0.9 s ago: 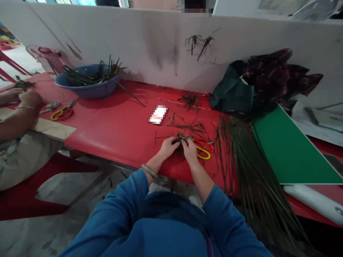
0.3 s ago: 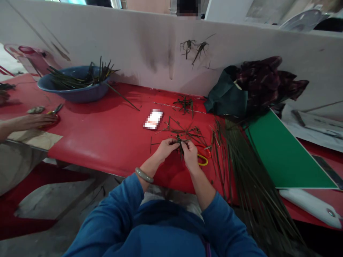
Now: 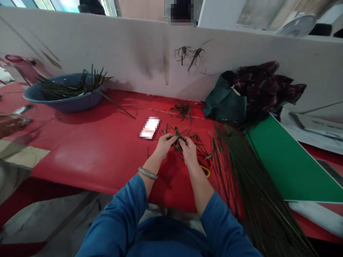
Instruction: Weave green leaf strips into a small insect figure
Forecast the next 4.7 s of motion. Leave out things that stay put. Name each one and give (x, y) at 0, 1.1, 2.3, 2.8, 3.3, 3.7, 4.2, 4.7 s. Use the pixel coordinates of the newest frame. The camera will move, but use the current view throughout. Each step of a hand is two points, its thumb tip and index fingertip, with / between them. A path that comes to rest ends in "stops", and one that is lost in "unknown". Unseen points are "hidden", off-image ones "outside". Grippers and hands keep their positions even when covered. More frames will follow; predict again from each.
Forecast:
right hand: (180, 139)/(179, 138) (180, 141)/(179, 144) (185, 141)/(182, 141) (177, 144)/(178, 145) (179, 143)/(179, 145) (182, 142)/(180, 143) stops

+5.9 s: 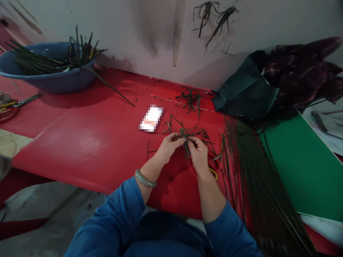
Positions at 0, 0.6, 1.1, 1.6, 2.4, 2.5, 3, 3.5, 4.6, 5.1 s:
left hand: (187, 140)/(185, 138) (189, 144)/(189, 142) (188, 143)/(187, 141) (184, 137)/(183, 136) (184, 140)/(185, 140) (185, 141)/(185, 141) (184, 139)/(184, 139) (185, 139)/(186, 141) (184, 139)/(185, 134) (183, 137)/(179, 131)

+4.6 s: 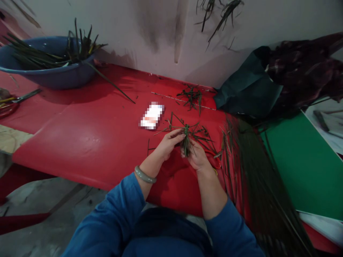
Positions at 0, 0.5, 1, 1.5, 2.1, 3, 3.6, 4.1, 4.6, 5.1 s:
woven green leaf insect figure: (186, 138) (185, 135) (192, 134) (187, 133) (187, 135) (182, 136) (187, 135) (185, 140) (178, 134) (180, 135)
left hand: (185, 136)/(186, 131) (184, 135)/(180, 128) (182, 133)/(183, 129) (185, 138)/(188, 140) (186, 140)/(188, 140) (180, 136)/(180, 138) (180, 130)/(182, 138) (183, 135)/(184, 135) (175, 127)/(177, 130) (181, 131)/(180, 131)
right hand: (185, 141)/(183, 141) (190, 138)/(188, 138) (194, 136)/(193, 137) (188, 139)/(186, 139) (190, 138)/(188, 139) (185, 142)/(182, 143) (190, 137)/(188, 138) (185, 139)/(183, 139) (191, 137)/(191, 136) (184, 140)/(183, 140)

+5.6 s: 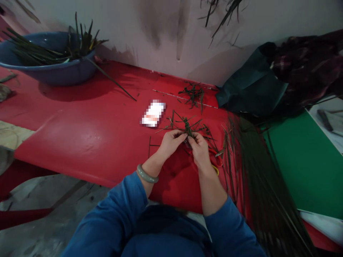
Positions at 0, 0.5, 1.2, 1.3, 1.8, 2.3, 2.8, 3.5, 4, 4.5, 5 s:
woven green leaf insect figure: (188, 130) (190, 131) (185, 130) stops
left hand: (186, 135)/(187, 136) (184, 138)/(186, 136) (184, 133)/(183, 130) (185, 133)/(184, 129) (187, 135)/(185, 131) (185, 133)/(183, 129) (185, 133)/(184, 129) (183, 133)/(183, 127) (183, 133)/(182, 126) (182, 133)/(181, 126) (183, 134)/(180, 123)
right hand: (188, 137)/(188, 135) (192, 135)/(191, 135) (185, 138)/(185, 139) (185, 138)/(184, 140) (181, 140)/(181, 144) (186, 137)/(184, 136) (186, 138)/(185, 137) (186, 139)/(184, 141) stops

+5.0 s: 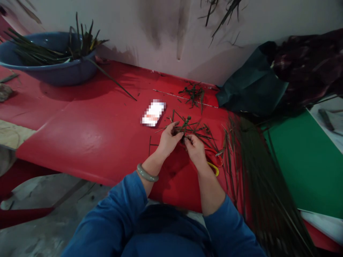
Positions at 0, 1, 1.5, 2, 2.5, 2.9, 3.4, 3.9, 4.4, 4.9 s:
woven green leaf insect figure: (184, 128) (190, 128) (186, 129) (184, 132) (182, 129) (191, 130) (189, 131) stops
left hand: (183, 133)/(180, 123) (186, 134)/(188, 132) (179, 127)/(181, 124) (187, 132)/(188, 136) (184, 133)/(183, 134) (189, 139)/(190, 139) (186, 140)/(188, 142) (185, 140)/(186, 141) (185, 140)/(185, 142) (184, 138)/(186, 137)
right hand: (185, 139)/(183, 139) (194, 135)/(195, 133) (193, 138)/(190, 135) (190, 139)/(185, 136) (187, 139)/(184, 137) (190, 136)/(189, 134) (188, 137)/(187, 138) stops

